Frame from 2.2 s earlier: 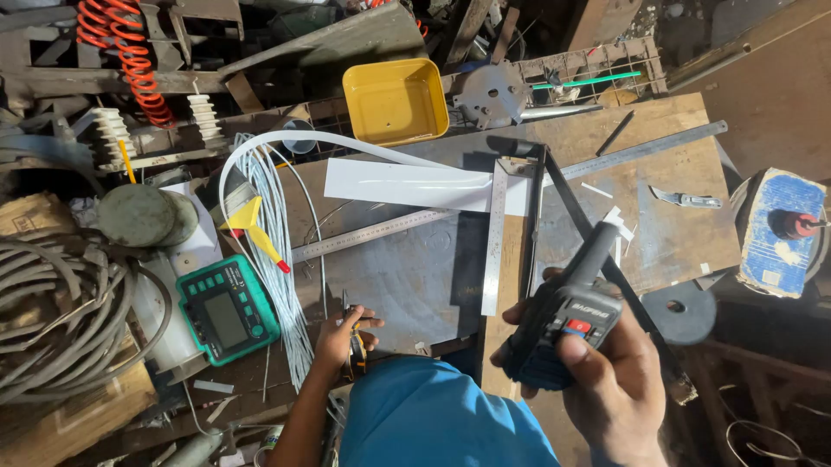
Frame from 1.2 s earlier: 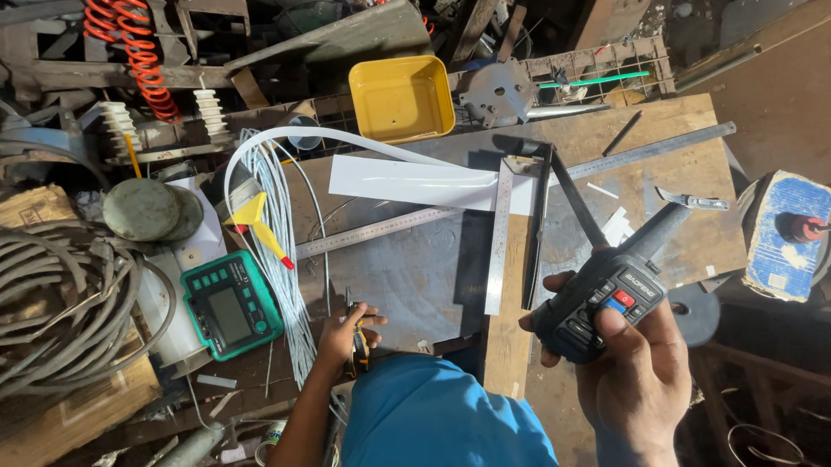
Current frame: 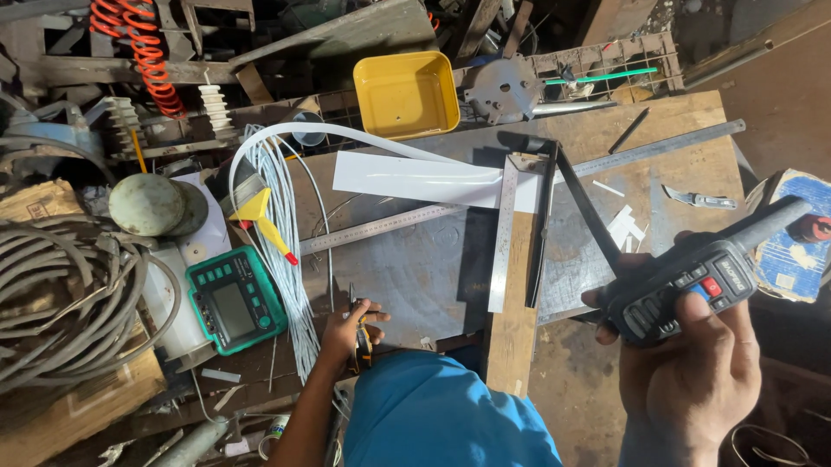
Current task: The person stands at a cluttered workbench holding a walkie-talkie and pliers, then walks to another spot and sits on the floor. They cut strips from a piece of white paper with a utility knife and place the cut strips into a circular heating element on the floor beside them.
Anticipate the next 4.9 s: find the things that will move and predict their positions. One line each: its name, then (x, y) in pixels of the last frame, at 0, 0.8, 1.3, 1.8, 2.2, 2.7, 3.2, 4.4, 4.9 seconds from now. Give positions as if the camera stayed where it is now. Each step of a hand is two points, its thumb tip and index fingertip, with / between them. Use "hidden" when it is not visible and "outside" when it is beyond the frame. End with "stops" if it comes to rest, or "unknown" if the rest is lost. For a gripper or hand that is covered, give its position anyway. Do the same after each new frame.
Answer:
black walkie-talkie: (682, 285) (491, 342) (512, 331) (513, 330) (529, 327) (556, 362) (557, 402) outside outside
right hand: (700, 295)/(681, 258) (494, 363)/(484, 311) (513, 349)/(503, 298) (516, 347)/(507, 295) (538, 337)/(524, 287) (567, 381)/(551, 309) (567, 425)/(552, 342) outside/(582, 462) unknown

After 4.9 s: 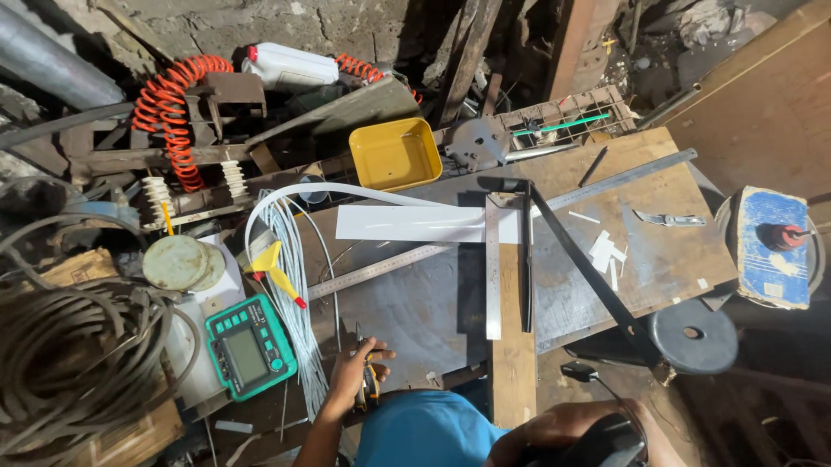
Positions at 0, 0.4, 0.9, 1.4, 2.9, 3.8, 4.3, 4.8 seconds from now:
black walkie-talkie: (554, 425) (549, 404) (544, 383) (505, 326) (527, 310) (533, 305) stops

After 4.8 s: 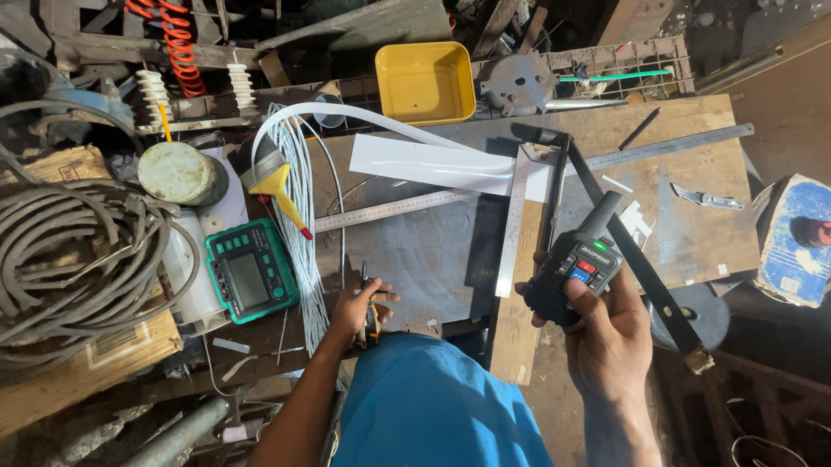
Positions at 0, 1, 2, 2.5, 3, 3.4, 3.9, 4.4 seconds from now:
black walkie-talkie: (574, 275) (571, 325) (585, 392) (612, 404) (589, 359) (517, 246) (516, 247) (525, 255)
right hand: (577, 284)/(575, 248) (582, 341)/(562, 282) (634, 394)/(613, 387) (665, 405)/(655, 393) (581, 352)/(580, 292) (517, 249)/(520, 232) (519, 247)/(519, 230) (525, 257)/(523, 232)

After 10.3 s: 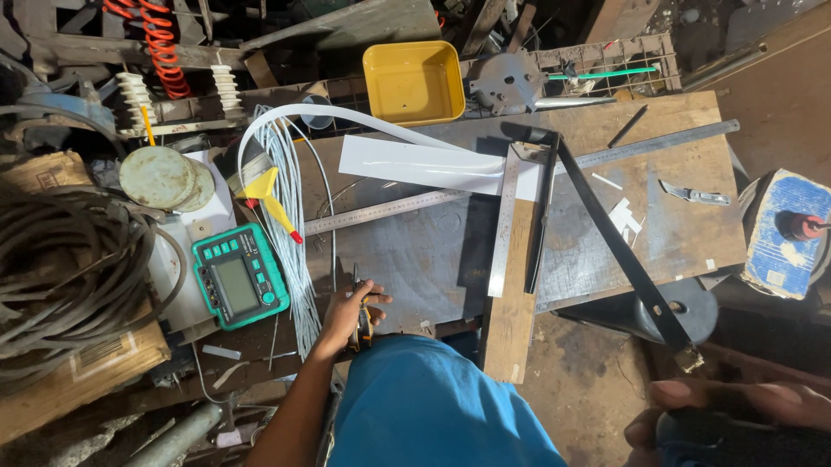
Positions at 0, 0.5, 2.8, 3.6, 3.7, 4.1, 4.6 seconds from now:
black walkie-talkie: hidden hidden (701, 442) (649, 401) (654, 404) (652, 389) (580, 281)

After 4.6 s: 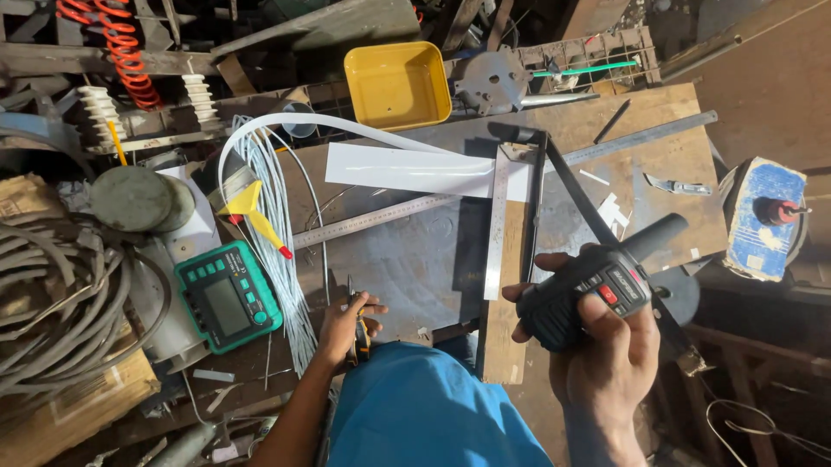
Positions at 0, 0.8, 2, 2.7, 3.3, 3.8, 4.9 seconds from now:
black walkie-talkie: (586, 294) (557, 291) outside outside outside outside (769, 245)
yellow and black pliers: (360, 328) (359, 331) (355, 330) (357, 331) (375, 400) hidden outside
left hand: (365, 295)/(375, 303) (365, 295)/(374, 303) (361, 293)/(372, 299) (357, 292)/(367, 298) (370, 374)/(374, 384) (425, 452)/(426, 454) (441, 430)/(442, 438)
right hand: (594, 301)/(585, 255) (556, 299)/(556, 255) outside/(710, 423) outside outside outside (764, 251)/(761, 230)

